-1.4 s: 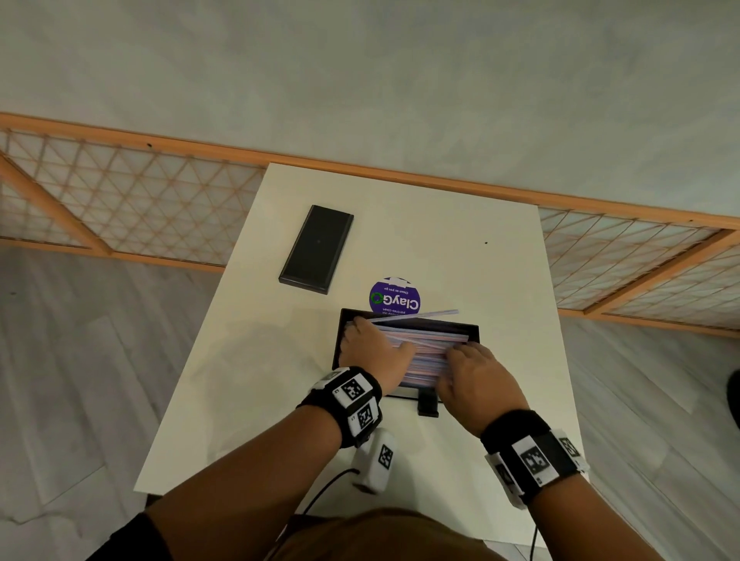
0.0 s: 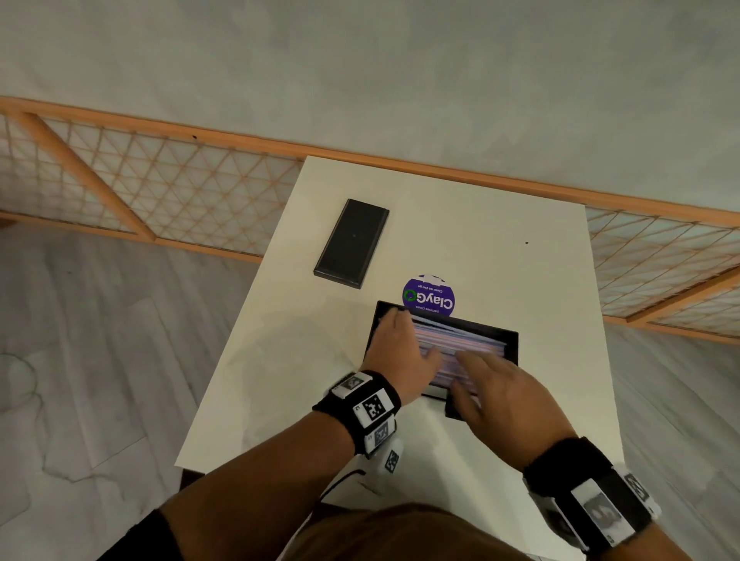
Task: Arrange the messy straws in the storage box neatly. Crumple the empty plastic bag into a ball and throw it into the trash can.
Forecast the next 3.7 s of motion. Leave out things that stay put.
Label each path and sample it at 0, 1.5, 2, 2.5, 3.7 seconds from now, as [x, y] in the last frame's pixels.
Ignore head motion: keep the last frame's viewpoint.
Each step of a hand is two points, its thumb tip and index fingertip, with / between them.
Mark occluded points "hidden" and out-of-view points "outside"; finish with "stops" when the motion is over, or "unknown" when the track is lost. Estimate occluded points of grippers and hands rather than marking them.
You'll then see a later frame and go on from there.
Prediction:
bunch of pastel striped straws: [453, 349] [485, 355] stops
clear plastic bag: [289, 372] [336, 416] [415, 393] [398, 412] [195, 424]
left hand: [434, 347]/[417, 323] [309, 355]/[339, 333] [409, 409]/[425, 396] [430, 491]/[401, 364] [190, 436]/[169, 427]
right hand: [456, 388]/[459, 367] [388, 471]/[390, 430] [377, 429]/[370, 369] [391, 394]/[368, 383] [350, 516]/[345, 478]

